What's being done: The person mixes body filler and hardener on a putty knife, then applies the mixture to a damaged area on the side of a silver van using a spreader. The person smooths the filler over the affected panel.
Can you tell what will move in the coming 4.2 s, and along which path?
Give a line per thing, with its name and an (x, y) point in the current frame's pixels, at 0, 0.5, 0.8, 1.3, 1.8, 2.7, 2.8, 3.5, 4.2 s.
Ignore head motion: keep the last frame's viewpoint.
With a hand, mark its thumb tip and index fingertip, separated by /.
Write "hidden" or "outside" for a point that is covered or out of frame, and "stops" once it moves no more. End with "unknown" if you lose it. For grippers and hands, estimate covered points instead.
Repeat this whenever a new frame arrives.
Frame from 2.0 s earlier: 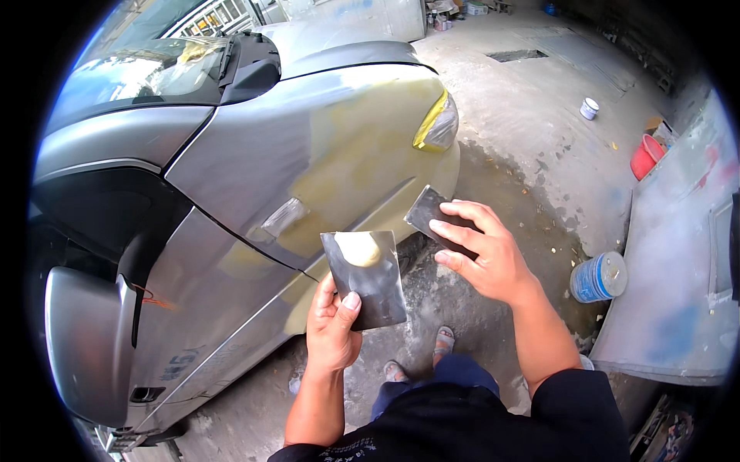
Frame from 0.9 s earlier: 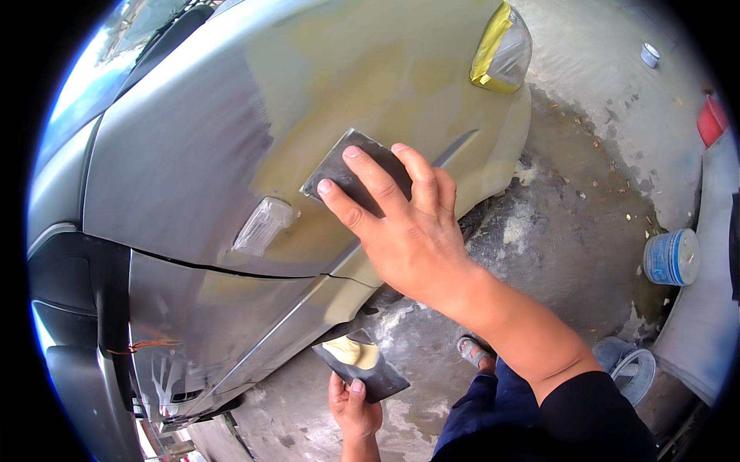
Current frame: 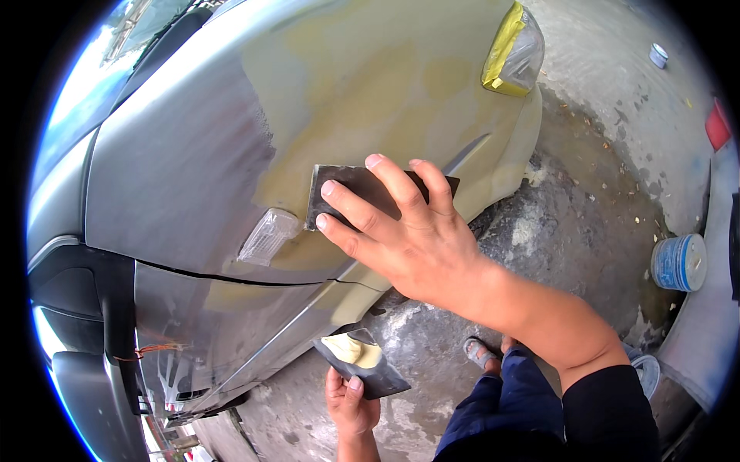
metal putty blade with yellow filler blob: (362, 363) (364, 363) (363, 361) (365, 365) (366, 365) (367, 361) (367, 361) (364, 352) (327, 346)
dark rectangular spreader: (372, 200) (389, 196) (344, 183) (334, 185) (335, 182) (380, 213) (385, 216) (413, 222) (406, 218)
right hand: (366, 245)/(341, 221) (395, 235)/(355, 217) (370, 223)/(320, 198) (357, 228)/(308, 204) (356, 226)/(308, 198) (390, 244)/(356, 224) (396, 244)/(363, 226) (421, 239)/(391, 229) (419, 263)/(386, 240)

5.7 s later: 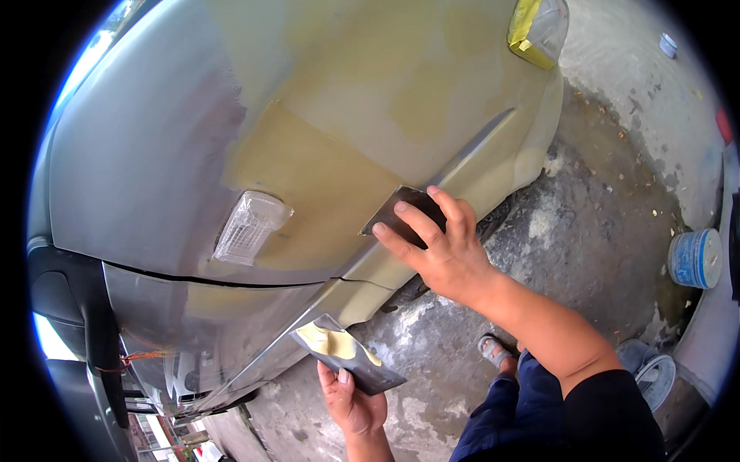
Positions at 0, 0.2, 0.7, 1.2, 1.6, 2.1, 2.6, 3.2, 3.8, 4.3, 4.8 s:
metal putty blade with yellow filler blob: (347, 356) (351, 352) (314, 354) (315, 356) (318, 355) (339, 348) (323, 361) (323, 366) (308, 364) (316, 367) (317, 363)
dark rectangular spreader: (408, 219) (429, 221) (404, 230) (355, 210) (383, 216) (416, 343) (336, 148) (357, 205) (403, 330) (307, 142) (368, 206)
left hand: (347, 373)/(323, 341) (349, 373)/(327, 339) (314, 378)/(288, 346) (312, 377)/(288, 346) (315, 377)/(292, 346) (339, 371)/(316, 333) (323, 383)/(297, 345) (322, 387)/(298, 354) (309, 385)/(284, 351) (315, 387)/(290, 350) (318, 385)/(293, 351)
right hand: (417, 243)/(384, 229) (442, 249)/(412, 229) (412, 280)/(387, 255) (335, 258)/(320, 225) (372, 254)/(357, 229) (443, 379)/(411, 356) (367, 206)/(307, 170) (366, 248)/(327, 213) (416, 363)/(385, 339) (340, 202)/(278, 167) (370, 251)/(338, 217)

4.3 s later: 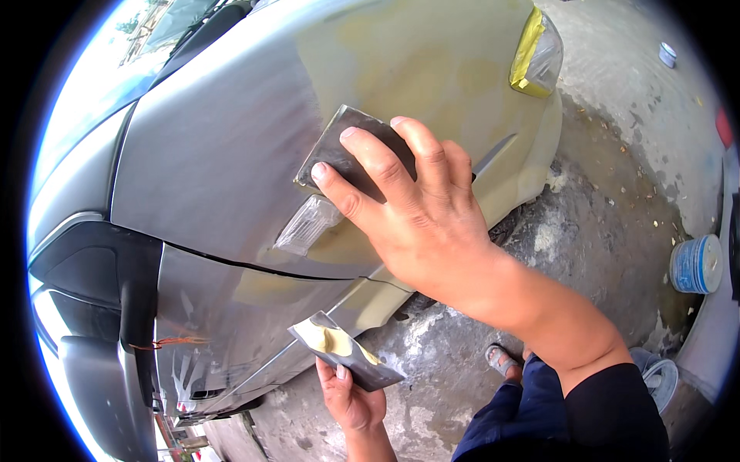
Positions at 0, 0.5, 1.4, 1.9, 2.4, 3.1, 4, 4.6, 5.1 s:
metal putty blade with yellow filler blob: (346, 352) (346, 349) (346, 348) (365, 354) (373, 352) (404, 328) (384, 341) (442, 386) (381, 456)
dark rectangular spreader: (361, 162) (399, 214) (463, 215) (386, 161) (450, 202) (464, 341) (441, 338) (507, 395) (491, 429)
left hand: (345, 369)/(322, 338) (347, 369)/(324, 339) (341, 364)/(332, 330) (354, 369)/(341, 336) (364, 367)/(355, 339) (394, 348)/(378, 315) (380, 359)/(364, 328) (425, 402)/(433, 356) outside/(361, 442)
right hand: (383, 208)/(340, 179) (399, 250)/(376, 221) (462, 253)/(455, 207) (405, 206)/(367, 164) (461, 223)/(431, 204) (479, 354)/(454, 322) (456, 365)/(429, 336) (515, 391)/(495, 367) (501, 435)/(508, 400)

